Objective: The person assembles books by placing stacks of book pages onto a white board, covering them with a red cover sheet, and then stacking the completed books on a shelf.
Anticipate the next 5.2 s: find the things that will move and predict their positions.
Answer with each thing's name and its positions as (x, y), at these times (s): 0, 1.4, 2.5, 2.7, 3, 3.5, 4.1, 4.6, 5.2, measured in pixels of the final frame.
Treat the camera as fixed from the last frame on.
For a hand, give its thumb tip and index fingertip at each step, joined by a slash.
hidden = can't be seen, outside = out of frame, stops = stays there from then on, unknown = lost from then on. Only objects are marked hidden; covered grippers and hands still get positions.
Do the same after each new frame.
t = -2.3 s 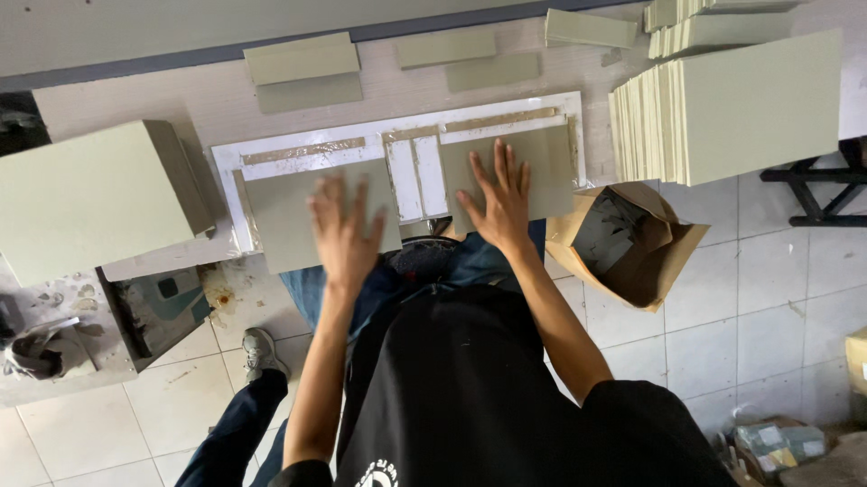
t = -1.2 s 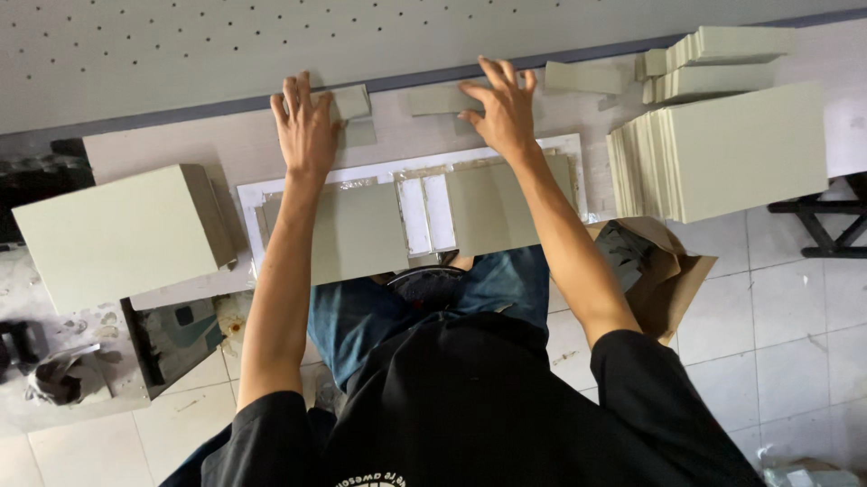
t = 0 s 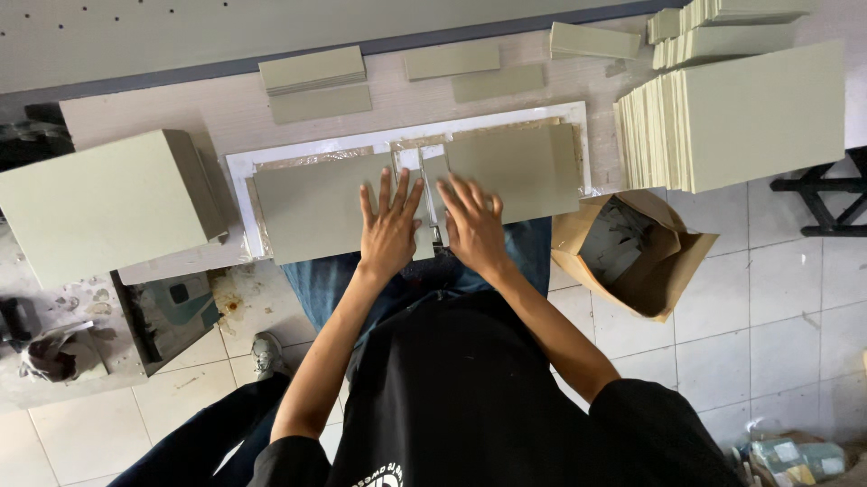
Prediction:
narrow grey cardboard strip: (412, 216) (413, 198) (415, 195) (415, 195) (415, 195) (415, 195) (415, 195) (415, 195) hidden
red cover sheet with white back: hidden hidden outside outside outside outside (344, 23) (623, 216) (379, 191)
left hand: (419, 223)/(422, 181) (415, 192)/(412, 157) (410, 183)/(393, 139) (408, 152)/(391, 103) (369, 6)/outside outside (433, 119)/(383, 62) (401, 139)/(411, 120) (265, 219)/(265, 188)
right hand: (448, 212)/(439, 187) (444, 181)/(442, 154) (462, 170)/(470, 135) (463, 169)/(470, 134) (464, 166)/(472, 131) (463, 166)/(487, 122) (489, 133)/(465, 111) unknown

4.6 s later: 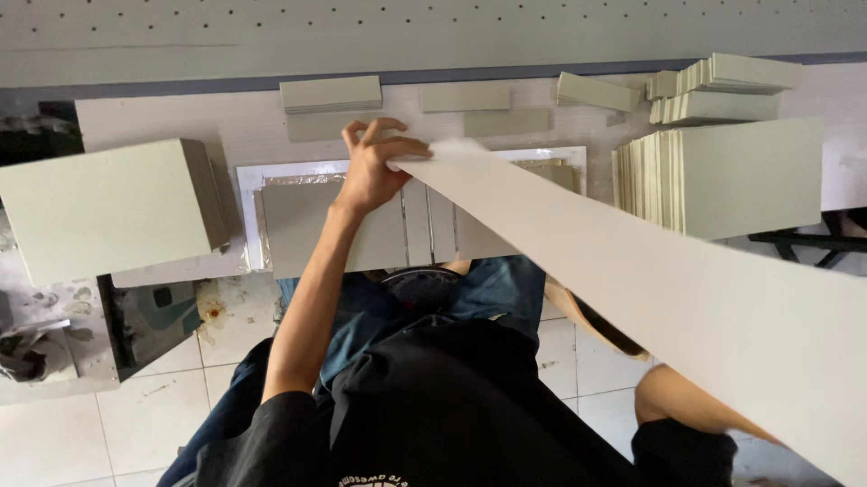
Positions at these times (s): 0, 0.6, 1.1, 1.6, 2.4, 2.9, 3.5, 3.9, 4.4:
red cover sheet with white back: (637, 277) (407, 229) (380, 226) (394, 224) (438, 217) (451, 219) (444, 218) (428, 218) (428, 218)
left hand: (416, 171)/(428, 155) (273, 236)/(277, 205) (265, 223)/(261, 192) (266, 219)/(266, 192) (280, 215)/(273, 189) (287, 214)/(281, 182) (312, 218)/(284, 177) (401, 215)/(399, 182) (421, 204)/(428, 176)

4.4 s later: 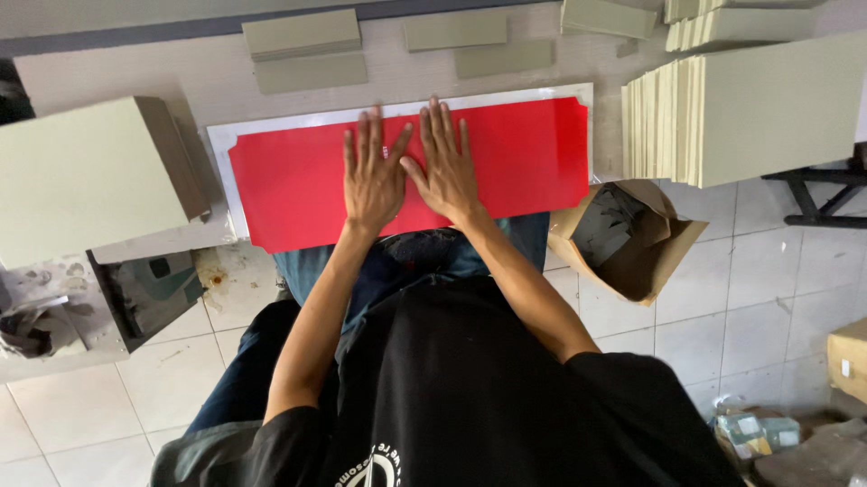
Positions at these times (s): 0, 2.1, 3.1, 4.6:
large grey cardboard panel: (79, 181) (79, 181) (171, 210) (318, 193)
large grey cardboard panel: (783, 111) (783, 111) (739, 136) (513, 160)
left hand: (406, 155)/(411, 122) outside (92, 254)/(84, 240) (395, 188)/(381, 151)
right hand: (400, 160)/(421, 114) outside (851, 226)/outside (464, 171)/(479, 131)

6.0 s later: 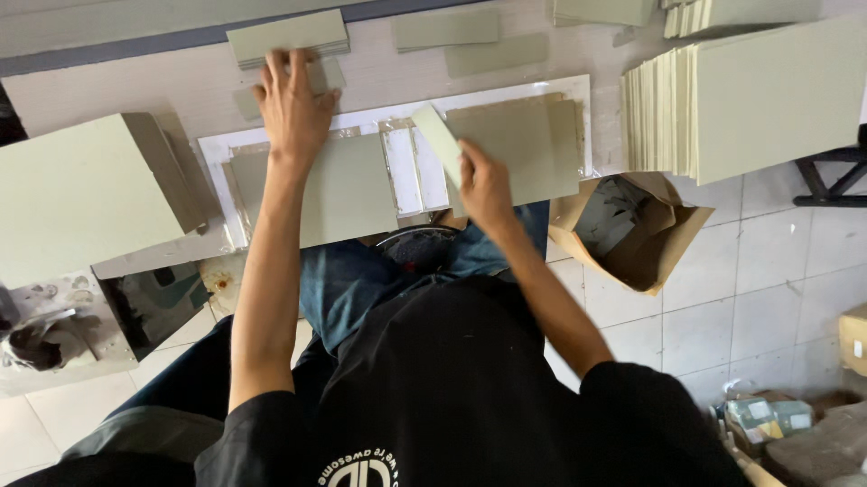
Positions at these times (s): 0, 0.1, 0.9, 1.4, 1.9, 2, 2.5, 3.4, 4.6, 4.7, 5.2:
narrow grey cardboard strip: (290, 89) (294, 91) (302, 80) (286, 51) (399, 187) (403, 191) (399, 181) (394, 190) stops
narrow grey cardboard strip: (442, 143) (441, 166) (432, 178) (423, 172) (415, 188) stops
left hand: (335, 95)/(308, 59) (325, 98)/(305, 65) (331, 96)/(306, 63) outside/(231, 16) (413, 181)/(399, 147) (411, 199)/(417, 171) (414, 193)/(411, 152) (398, 181)/(387, 139) outside outside outside
right hand: (462, 155)/(457, 145) (454, 180)/(454, 154) (429, 198)/(423, 164) (419, 177)/(424, 135) (411, 230)/(417, 188) (403, 233)/(415, 193) (432, 195)/(425, 161) (424, 178)/(420, 142) (410, 183)/(411, 139) (408, 185)/(410, 140) (426, 141)/(463, 77)

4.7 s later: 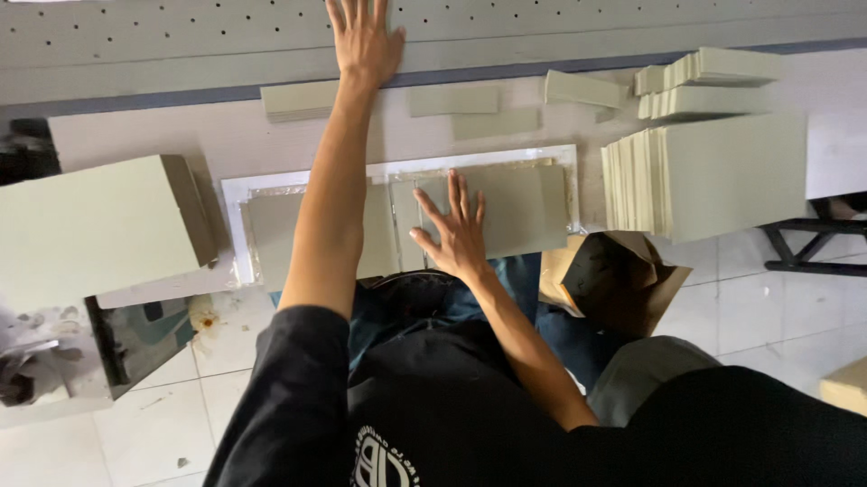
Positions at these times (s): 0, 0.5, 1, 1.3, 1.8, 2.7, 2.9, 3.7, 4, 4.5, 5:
red cover sheet with white back: hidden outside (389, 106) (508, 206) (458, 154) (418, 235) stops
left hand: (402, 29)/outside (407, 62)/(403, 19) (394, 153)/(388, 52) (332, 120)/(350, 93) (188, 120)/(129, 114) (252, 227)/(250, 206) (252, 226)/(251, 206) (252, 225)/(252, 207) (252, 225)/(250, 204) (259, 222)/(249, 200) (389, 216)/(384, 183)
right hand: (413, 229)/(417, 189) (434, 190)/(468, 139) (490, 180)/(470, 152) (633, 267)/(663, 270) (775, 222)/(811, 233) (566, 197)/(594, 186) (564, 198)/(590, 186) (557, 190)/(558, 173) (554, 192)/(556, 166) (551, 192)/(556, 167) (478, 206)/(496, 177)

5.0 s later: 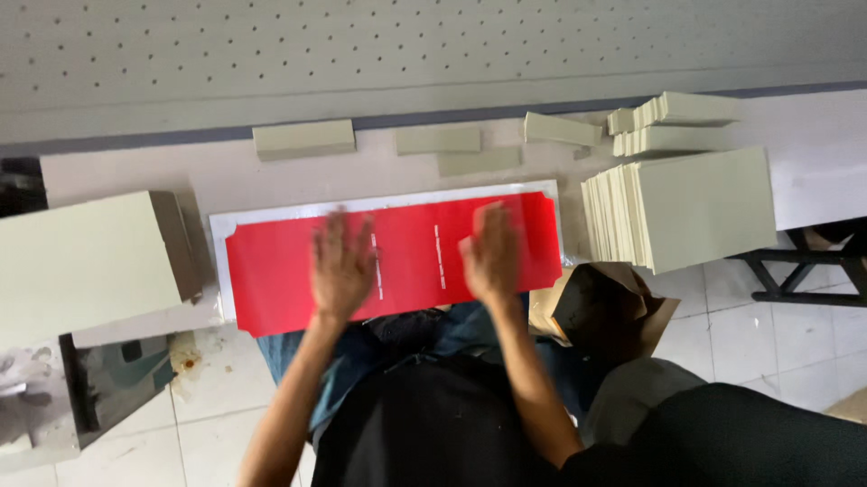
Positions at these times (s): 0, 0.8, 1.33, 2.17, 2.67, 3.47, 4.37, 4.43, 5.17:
large grey cardboard panel: hidden hidden hidden (484, 229) outside stops
narrow grey cardboard strip: hidden hidden hidden (387, 199) hidden hidden hidden hidden outside
narrow grey cardboard strip: hidden hidden hidden (418, 210) hidden hidden hidden hidden outside
red cover sheet with white back: (404, 261) (404, 261) (404, 261) (384, 182) (397, 19) stops
large grey cardboard panel: (81, 265) (81, 265) (81, 265) (81, 265) (81, 265) (42, 295) (310, 283) (314, 282) (308, 276)
large grey cardboard panel: (706, 208) (706, 208) (706, 208) (706, 208) (706, 208) (751, 232) (492, 254) stops
left hand: (376, 249)/(371, 216) (396, 241)/(400, 212) (376, 232)/(374, 200) (278, 153)/(289, 140) (289, 46)/outside (14, 333)/outside (274, 297)/(234, 283) (283, 297)/(238, 279) (378, 282)/(372, 245)
right hand: (463, 238)/(481, 210) (405, 362)/(415, 317) (397, 354)/(388, 320) (515, 236)/(512, 226) (503, 2)/outside (775, 273)/(793, 273) (511, 244)/(551, 225) (511, 244)/(551, 225) (445, 264)/(460, 225)

